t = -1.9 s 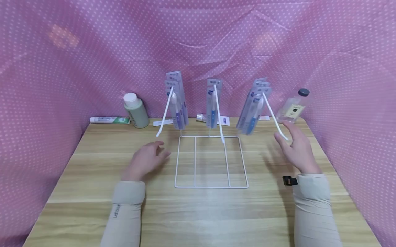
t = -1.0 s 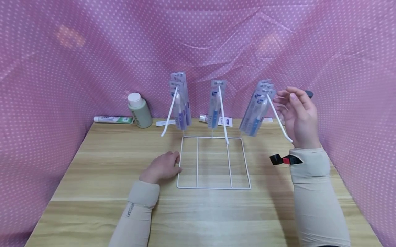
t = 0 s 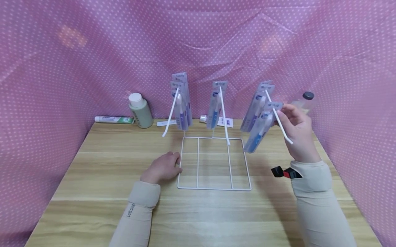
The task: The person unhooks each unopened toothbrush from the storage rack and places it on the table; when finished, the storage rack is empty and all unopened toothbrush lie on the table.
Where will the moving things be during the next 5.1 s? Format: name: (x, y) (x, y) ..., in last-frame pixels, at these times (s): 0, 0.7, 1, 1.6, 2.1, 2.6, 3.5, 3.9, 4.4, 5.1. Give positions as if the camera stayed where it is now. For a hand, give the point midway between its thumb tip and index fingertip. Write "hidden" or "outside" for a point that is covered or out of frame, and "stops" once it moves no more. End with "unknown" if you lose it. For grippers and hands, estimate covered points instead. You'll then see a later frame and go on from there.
packaged blue toothbrush: (263, 128) (273, 161) (278, 169) (293, 158) (277, 162) (272, 166) (267, 167) stops
packaged purple toothbrush: (255, 109) (255, 109) (255, 109) (255, 109) (255, 109) (255, 109) (255, 109) (257, 109) (259, 121) (270, 152)
right hand: (273, 110) (284, 139) (291, 144) (294, 123) (270, 134) (264, 140) (278, 89) (272, 87) (269, 94) (279, 121)

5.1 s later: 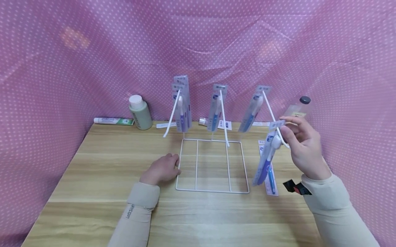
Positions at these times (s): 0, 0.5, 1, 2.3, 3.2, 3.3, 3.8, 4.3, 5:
packaged purple toothbrush: (269, 154) (277, 169) (283, 175) (283, 166) (279, 169) stops
packaged blue toothbrush: (254, 109) (254, 109) (254, 109) (254, 109) (254, 109) (254, 109) (254, 109) (255, 109) (257, 123)
right hand: (278, 124) (288, 139) (296, 141) (276, 140) (272, 144) (272, 142) (273, 94) (269, 86) (265, 101)

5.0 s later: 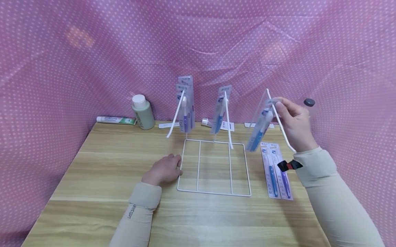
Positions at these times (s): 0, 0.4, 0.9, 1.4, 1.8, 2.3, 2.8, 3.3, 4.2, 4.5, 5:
packaged blue toothbrush: (262, 126) (274, 151) (282, 174) (298, 177) (323, 160) (300, 168) (294, 172) stops
packaged blue toothbrush: (220, 110) (220, 110) (220, 110) (220, 110) (220, 110) (220, 110) (220, 110) (220, 110) (220, 110) (218, 110) (220, 123)
right hand: (270, 103) (279, 125) (287, 146) (309, 140) (322, 118) (293, 138) (287, 145) (279, 136) (231, 84) (224, 88) (225, 103)

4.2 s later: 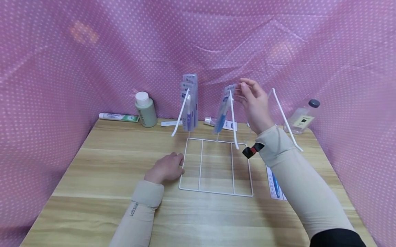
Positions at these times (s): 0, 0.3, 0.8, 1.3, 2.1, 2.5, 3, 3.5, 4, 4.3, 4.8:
packaged blue toothbrush: (224, 109) (223, 109) (225, 123) (230, 158) (237, 176) (279, 183) (318, 164) (309, 171) (307, 173) stops
right hand: (237, 84) (229, 87) (230, 102) (235, 131) (241, 151) (280, 145) (314, 131) (302, 143) (296, 145) (299, 140) (273, 147)

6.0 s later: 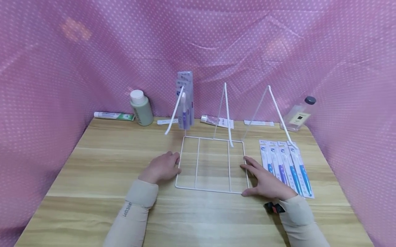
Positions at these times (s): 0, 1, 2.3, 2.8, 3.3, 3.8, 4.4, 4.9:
packaged purple toothbrush: (184, 106) (184, 106) (182, 129) (174, 153) (162, 175) hidden (135, 165) (144, 167)
left hand: (176, 166) (176, 81) (171, 106) (167, 121) (162, 130) (142, 126) (135, 125) (148, 133)

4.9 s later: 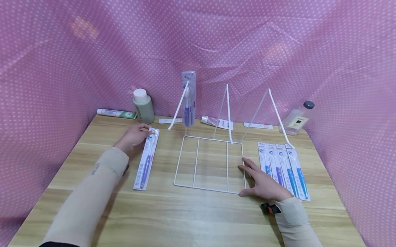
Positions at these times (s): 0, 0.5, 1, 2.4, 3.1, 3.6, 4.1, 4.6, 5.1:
packaged purple toothbrush: (189, 103) (189, 103) (189, 103) (189, 103) (188, 103) (186, 109) (180, 127) (173, 146) (171, 151)
left hand: (149, 131) (148, 135) (146, 136) (178, 77) (178, 79) (178, 86) (172, 103) (166, 117) (165, 122)

